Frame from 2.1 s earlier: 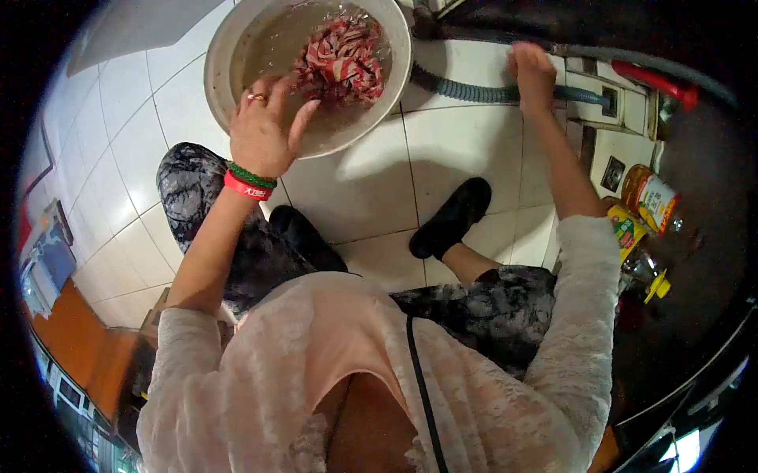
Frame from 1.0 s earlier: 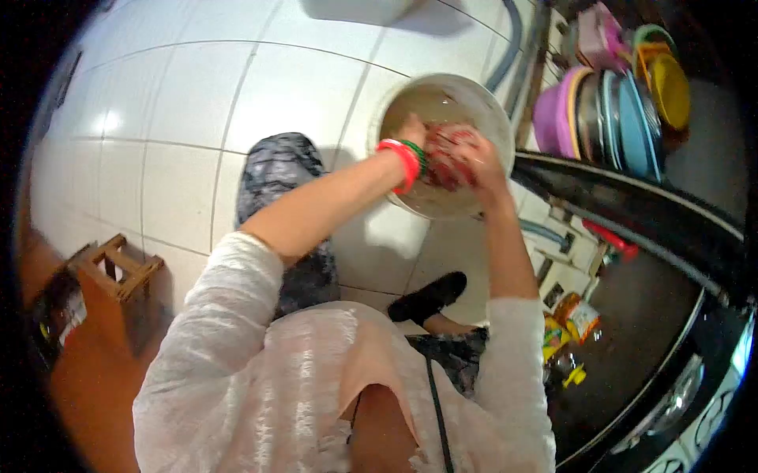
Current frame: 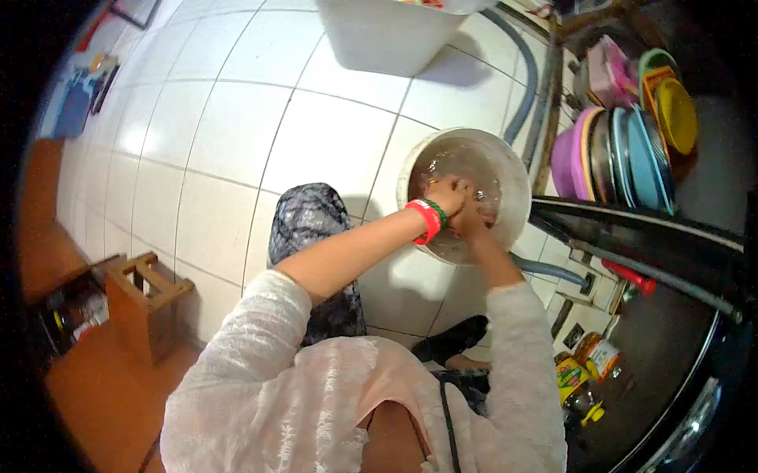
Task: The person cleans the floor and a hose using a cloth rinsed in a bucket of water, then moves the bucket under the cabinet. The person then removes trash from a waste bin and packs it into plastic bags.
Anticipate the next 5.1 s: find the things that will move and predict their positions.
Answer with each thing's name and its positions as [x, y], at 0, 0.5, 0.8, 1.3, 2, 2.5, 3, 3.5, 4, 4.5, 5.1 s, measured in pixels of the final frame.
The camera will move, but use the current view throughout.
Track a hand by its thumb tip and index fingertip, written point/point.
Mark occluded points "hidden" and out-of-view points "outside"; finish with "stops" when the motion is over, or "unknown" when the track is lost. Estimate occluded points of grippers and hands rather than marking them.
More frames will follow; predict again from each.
red and white striped cloth: [476, 203] [477, 204] [453, 188] [476, 198] [485, 202] [445, 203] [476, 234] [496, 228] [498, 247] [472, 217] [514, 241]
left hand: [471, 189]/[460, 179] [453, 168]/[473, 180] [457, 170]/[466, 178] [453, 159]/[430, 148] [465, 180]/[484, 180] [435, 181]/[429, 185] [481, 199]/[486, 218] [506, 218]/[518, 224] [530, 254]/[522, 251] [470, 236]/[472, 210] [521, 227]/[540, 250]
right hand: [447, 207]/[449, 189] [472, 198]/[473, 187] [463, 184]/[463, 177] [439, 201]/[443, 176] [500, 206]/[522, 186] [459, 196]/[462, 185] [499, 258]/[504, 231] [534, 238]/[528, 215] [534, 209]/[513, 200] [495, 191]/[488, 194] [568, 230]/[555, 214]

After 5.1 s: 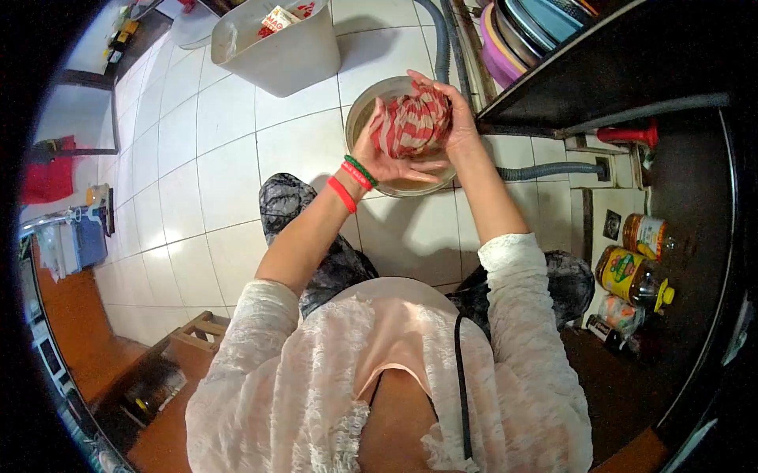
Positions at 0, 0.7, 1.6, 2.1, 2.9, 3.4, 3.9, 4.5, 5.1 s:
red and white striped cloth: [412, 123] [413, 139] [418, 80] [408, 136] [425, 114] [374, 132] [426, 108] [548, 156] [522, 188]
left hand: [379, 101]/[431, 114] [425, 153]/[411, 148] [433, 139]/[443, 127] [428, 169]/[431, 163] [424, 159]/[423, 156] [352, 110]/[343, 112] [391, 74]/[386, 78] [451, 28]/[462, 32] [363, 123]/[361, 107]
right hand: [438, 83]/[421, 81] [408, 111]/[414, 111] [384, 53]/[398, 65] [390, 122]/[391, 125] [438, 76]/[424, 91] [504, 39]/[480, 47] [454, 131]/[446, 90] [569, 146]/[575, 142] [559, 183]/[556, 173]

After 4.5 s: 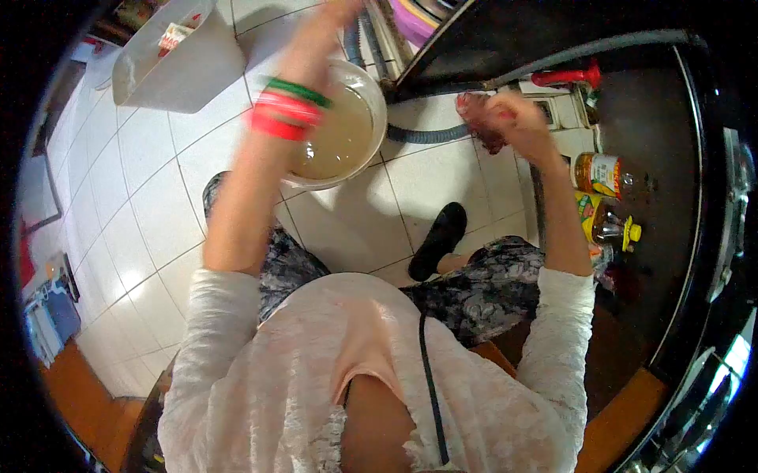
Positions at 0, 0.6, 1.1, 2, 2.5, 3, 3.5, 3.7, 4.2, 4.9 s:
red and white striped cloth: [480, 118] [454, 160] [397, 177] [494, 131] [500, 123] [487, 141] [490, 134] [492, 137] [448, 136] [501, 121]
gray corrugated drain hose: [424, 137] [424, 137] [424, 137] [424, 137] [424, 137] [424, 137] [424, 137] [424, 137] [452, 109] [428, 128]
left hand: [339, 1]/[357, 1] [267, 129]/[264, 111] [316, 158]/[310, 140] [354, 180]/[342, 167] [364, 172]/[353, 159] [370, 166]/[359, 153] [426, 107]/[415, 89] [490, 120]/[493, 101] [457, 119]/[479, 110] [426, 138]/[448, 131]
right hand: [503, 103]/[510, 97] [497, 147]/[491, 136] [443, 169]/[440, 150] [484, 141]/[492, 123] [491, 125]/[497, 114] [470, 150]/[476, 136] [483, 146]/[495, 120] [486, 147]/[490, 129] [451, 146]/[452, 141] [501, 122]/[503, 110]

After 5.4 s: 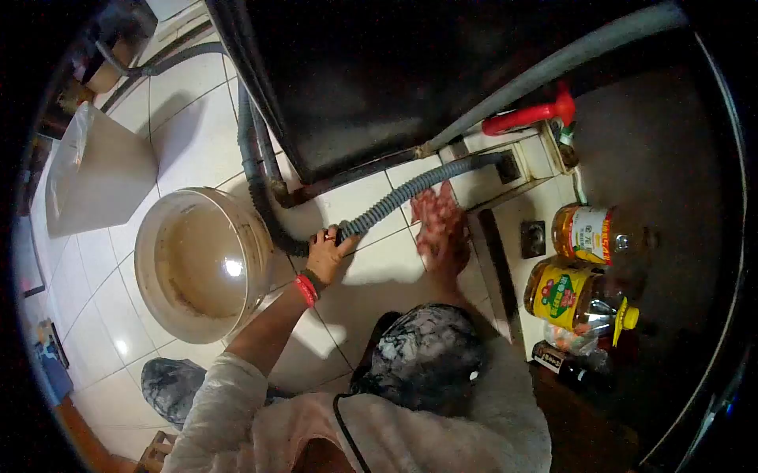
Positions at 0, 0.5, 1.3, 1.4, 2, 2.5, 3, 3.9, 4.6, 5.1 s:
red and white striped cloth: [436, 219] [445, 200] [439, 202] [441, 201] [439, 203] [446, 212] [446, 212] hidden hidden hidden
white plastic bucket: [203, 265] [203, 265] [203, 265] [203, 265] [203, 265] [201, 265] [254, 300] [474, 218] [484, 225] [483, 211]
left hand: [335, 250]/[354, 234] [334, 258]/[362, 242] [331, 253]/[362, 238] [333, 248]/[362, 230] [352, 305]/[374, 273] [153, 296]/[150, 281] [195, 349]/[202, 337] [517, 185]/[489, 197] [534, 172]/[528, 140] unknown
right hand: [427, 237]/[445, 214] [432, 210]/[441, 197] [444, 221]/[446, 205] [440, 219]/[443, 201] [430, 202]/[433, 188] [235, 274]/[266, 239] [307, 314]/[316, 293] [537, 225]/[529, 221] [514, 193]/[554, 181] [510, 186]/[551, 176]

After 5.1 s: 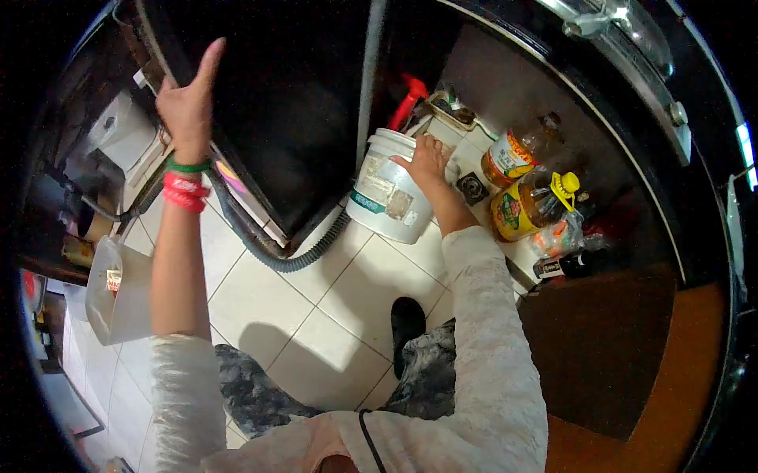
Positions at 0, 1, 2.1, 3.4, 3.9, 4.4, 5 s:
white plastic bucket: [394, 187] [384, 182] [397, 181] [390, 201] [387, 195] [402, 169] [402, 165]
left hand: [217, 52]/[205, 53] [216, 43]/[197, 50] [167, 97]/[154, 102] [178, 92]/[170, 91] [171, 102]/[164, 104] stops
right hand: [392, 160]/[417, 137] [391, 157]/[419, 143] [410, 151]/[428, 141] [384, 200]/[408, 184] [395, 177]/[420, 165] [422, 134]/[428, 129] [427, 125]/[431, 121]

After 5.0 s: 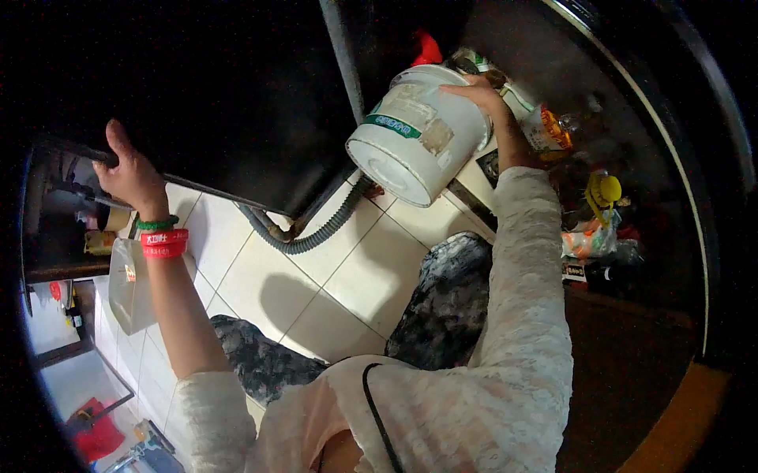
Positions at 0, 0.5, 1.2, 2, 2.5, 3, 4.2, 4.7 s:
white plastic bucket: [417, 135] [396, 185] [388, 153] [420, 117] [372, 209] [222, 339] [241, 219] [241, 219]
red spray bottle: [425, 50] [425, 50] [425, 50] [425, 50] [425, 50] [425, 50] [451, 89] [430, 58]
left hand: [113, 125]/[112, 125] [114, 126]/[111, 119] [109, 127]/[111, 118] [124, 141]/[106, 121] [114, 121]/[117, 113] [116, 124]/[114, 118] [178, 114]/[111, 117] [179, 109]/[116, 110]
right hand: [443, 89]/[449, 85] [397, 218]/[418, 200] [436, 135]/[452, 125] [495, 95]/[488, 78] [443, 151]/[448, 141] [238, 331]/[232, 308] [472, 71]/[479, 65] [442, 45]/[449, 31]

